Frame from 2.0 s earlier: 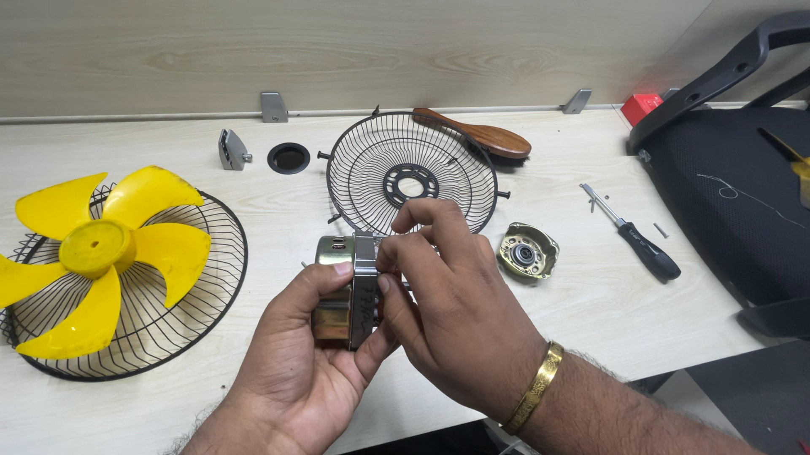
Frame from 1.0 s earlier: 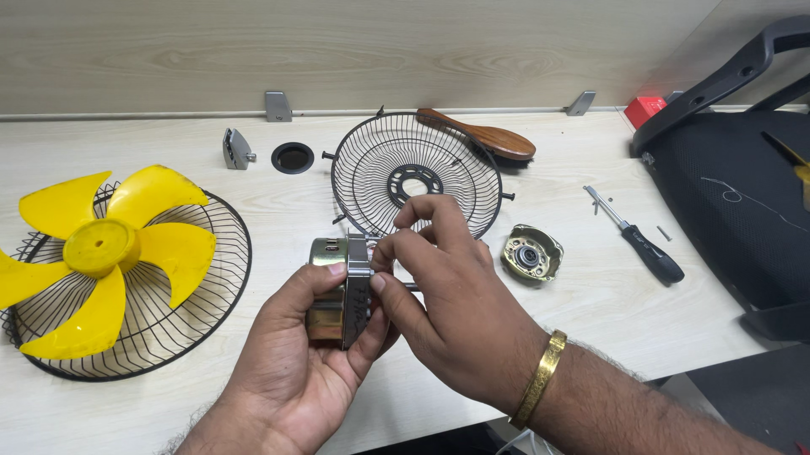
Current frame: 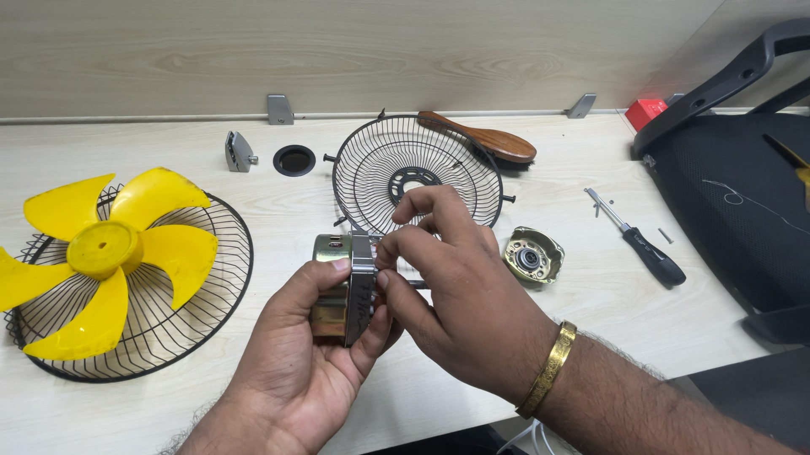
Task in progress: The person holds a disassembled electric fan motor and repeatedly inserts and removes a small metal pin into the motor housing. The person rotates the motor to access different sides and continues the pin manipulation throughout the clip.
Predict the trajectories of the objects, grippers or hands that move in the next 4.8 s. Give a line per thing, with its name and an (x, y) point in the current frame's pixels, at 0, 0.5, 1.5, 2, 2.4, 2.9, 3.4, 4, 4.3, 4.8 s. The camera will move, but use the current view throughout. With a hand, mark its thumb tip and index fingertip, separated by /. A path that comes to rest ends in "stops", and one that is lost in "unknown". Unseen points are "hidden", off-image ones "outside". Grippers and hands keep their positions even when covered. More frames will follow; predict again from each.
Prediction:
metal fan motor with copper windings: (344, 288) (353, 296) (378, 284) (418, 277) (435, 284) (460, 282) (442, 295) (421, 289) (405, 295) (404, 285)
left hand: (343, 259)/(358, 273) (360, 266)/(364, 270) (379, 256)/(379, 265) (420, 247)/(428, 257) (445, 257)/(419, 266) (460, 249)/(467, 259) (445, 267)/(450, 274) (423, 260)/(416, 266) (418, 270)/(382, 270) (404, 247)/(413, 263)
right hand: (386, 283)/(384, 258) (394, 286)/(393, 275) (425, 281)/(422, 265) (471, 265)/(465, 249) (497, 247)/(486, 271) (510, 271)/(500, 267) (499, 283)/(490, 276) (476, 281)/(470, 280) (461, 273)/(457, 291) (451, 280)/(446, 273)

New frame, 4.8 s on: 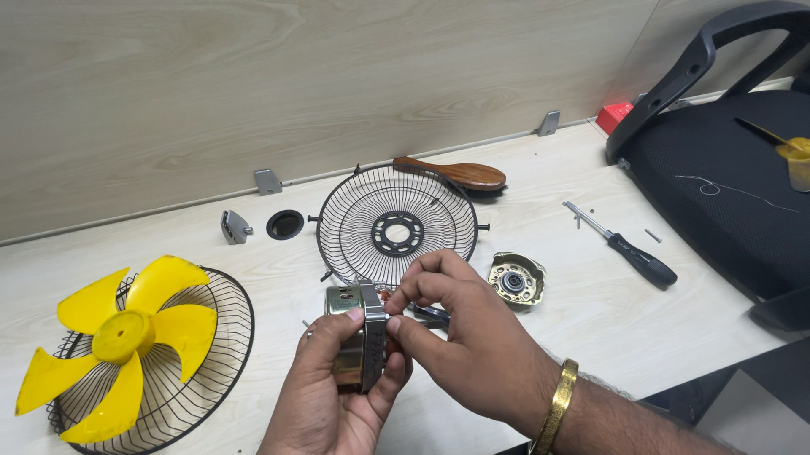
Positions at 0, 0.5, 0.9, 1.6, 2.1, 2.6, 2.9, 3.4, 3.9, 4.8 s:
metal fan motor with copper windings: (358, 335) (359, 331) (356, 333) (349, 335) (363, 340) (358, 348) (358, 352) (319, 370) (282, 417) (249, 422)
left hand: (351, 301)/(370, 311) (353, 311)/(381, 299) (352, 313)/(365, 315) (343, 312)/(357, 316) (356, 317)/(357, 324) (355, 325)/(350, 334) (358, 327)/(348, 333) (320, 346)/(308, 353) (290, 398)/(250, 411) (225, 414)/(271, 401)
right hand: (390, 327)/(390, 320) (395, 326)/(399, 312) (393, 335)/(392, 313) (384, 334)/(381, 312) (402, 335)/(398, 325) (392, 335)/(391, 328) (393, 335)/(395, 336) (432, 373)/(442, 336) (479, 424)/(460, 360) (472, 428)/(456, 363)

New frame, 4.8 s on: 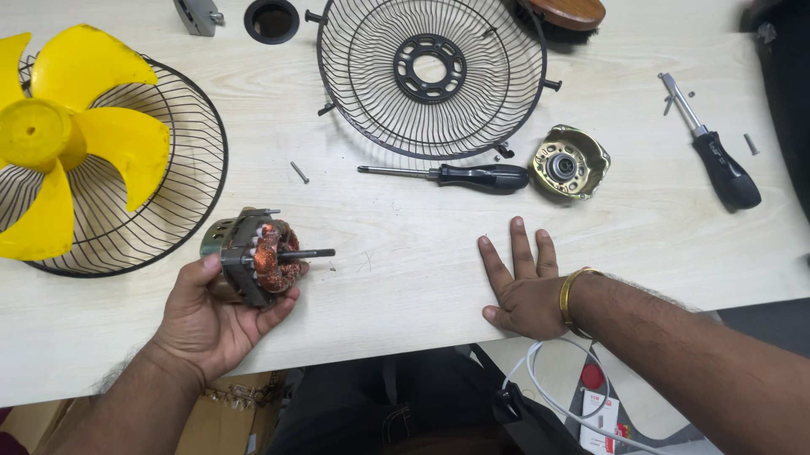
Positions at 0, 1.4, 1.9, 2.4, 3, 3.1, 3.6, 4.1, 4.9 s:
metal fan motor with copper windings: (251, 259) (279, 275) (283, 270) (287, 245) (335, 164) (342, 161) (293, 78) (249, 31) (270, 35)
left hand: (222, 249)/(275, 241) (253, 268)/(297, 266) (262, 262)/(293, 264) (273, 245)/(280, 222) (370, 153)/(310, 141) (389, 142)/(312, 139) (255, 63)/(323, 49) outside outside
right hand: (485, 307)/(481, 240) (374, 224)/(348, 204) (433, 245)/(435, 248) (471, 255)/(464, 241) (393, 147)/(399, 125) (399, 149)/(389, 126) (351, 6)/(354, 11) (433, 53)/(414, 19) (403, 111)/(395, 96)

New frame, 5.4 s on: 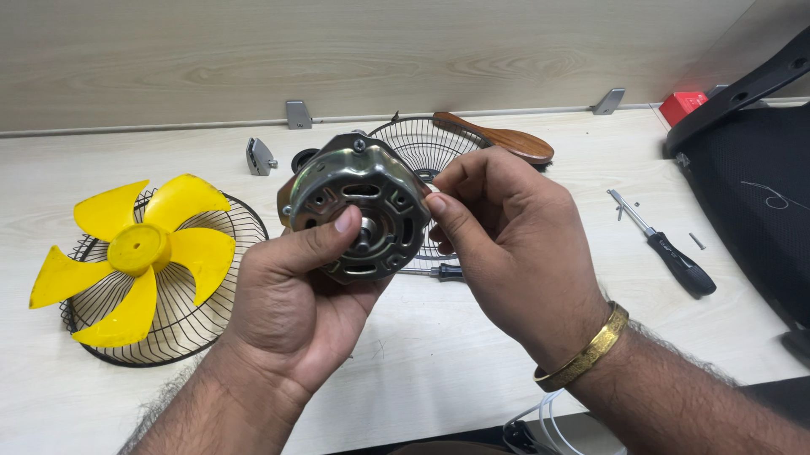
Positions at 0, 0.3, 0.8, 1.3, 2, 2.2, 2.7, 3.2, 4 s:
metal fan motor with copper windings: (356, 209) (359, 224) (361, 255) (332, 272) (329, 281) (334, 284) (358, 284) (358, 300) (352, 316)
small metal screw pin: (430, 190) (429, 215) (418, 254) hidden hidden hidden hidden hidden (360, 293)
left hand: (352, 211)/(369, 194) (349, 218)/(368, 206) (338, 239)/(367, 232) (339, 295)/(354, 269) (235, 235)/(362, 249) (279, 236)/(360, 263) (346, 289)/(359, 246) (344, 274)/(367, 256) (331, 295)/(357, 282)
right hand: (431, 204)/(433, 196) (431, 223)/(431, 183) (420, 268)/(412, 250) (396, 277)/(385, 267) (386, 289)/(376, 278) (387, 285)/(367, 279) (397, 287)/(379, 282) (385, 282)/(372, 274) (519, 273)/(517, 265)

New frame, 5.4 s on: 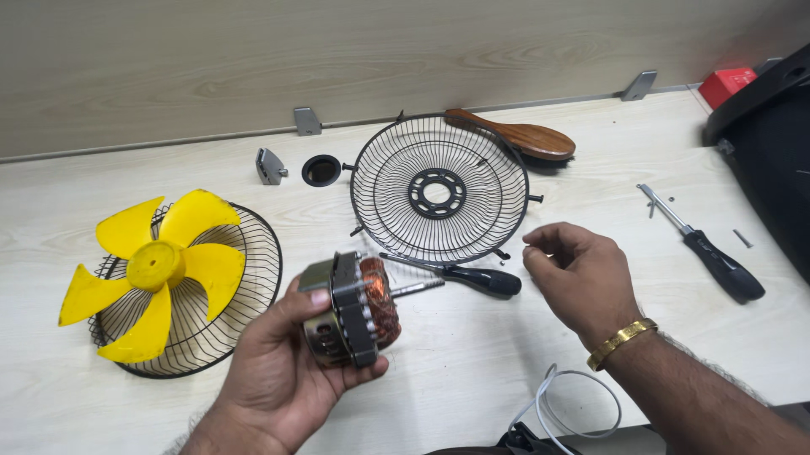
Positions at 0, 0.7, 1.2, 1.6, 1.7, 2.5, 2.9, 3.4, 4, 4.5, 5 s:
metal fan motor with copper windings: (347, 308) (384, 293) (399, 302) (390, 297) (395, 291) (397, 283) (403, 288) (401, 291) (391, 300) (391, 303) (398, 306)
small metal screw pin: hidden (411, 271) (426, 279) (411, 270) (422, 267) (424, 256) (434, 264) (433, 268) (420, 279) (420, 280) (428, 280)
left hand: (327, 289)/(358, 265) (369, 274)/(367, 255) (383, 278)/(385, 262) (374, 268)/(383, 263) (382, 262)/(388, 252) (384, 250)/(376, 247) (393, 258)/(378, 253) (391, 262)/(382, 256) (380, 264)/(372, 265) (380, 271)/(375, 268) (388, 272)/(383, 268)
right hand: (528, 254)/(525, 248) (444, 278)/(433, 262) (452, 281)/(450, 273) (460, 280)/(455, 270) (458, 272)/(452, 254) (443, 273)/(432, 254) (444, 270)/(440, 260) (444, 278)/(440, 272) (430, 288)/(427, 275) (429, 290)/(427, 281) (437, 292)/(432, 276)

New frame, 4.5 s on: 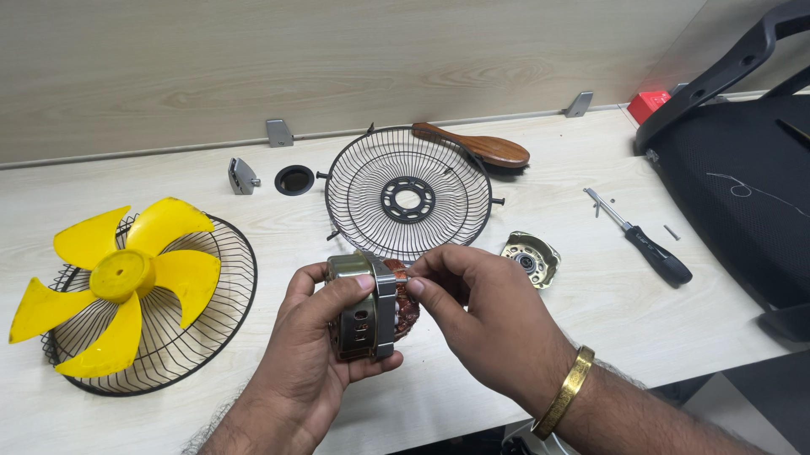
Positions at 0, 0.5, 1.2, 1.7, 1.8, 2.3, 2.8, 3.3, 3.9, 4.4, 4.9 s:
metal fan motor with copper windings: (371, 306) (378, 308) (376, 310) (373, 311) (373, 312) (376, 311) (403, 297) (427, 290) (424, 285) (395, 298) (390, 305)
small metal screw pin: (401, 281) (409, 280) (402, 280) (398, 282) (398, 283) (402, 279) (433, 266) (464, 260) (460, 260) (432, 270) (425, 277)
left hand: (361, 274)/(351, 273) (369, 275)/(360, 273) (367, 268)/(358, 280) (359, 270)/(354, 285) (362, 274)/(359, 282) (364, 269)/(361, 281) (397, 260)/(376, 265) (423, 259)/(405, 263) (420, 250)/(402, 255) (395, 260)/(373, 262) (386, 268)/(362, 271)
right hand: (411, 289)/(407, 282) (418, 291)/(411, 276) (415, 287)/(409, 277) (410, 291)/(407, 282) (408, 293)/(405, 283) (409, 288)/(405, 276) (436, 264)/(433, 268) (472, 265)/(462, 261) (474, 266)/(462, 262) (438, 268)/(428, 274) (430, 280)/(425, 275)

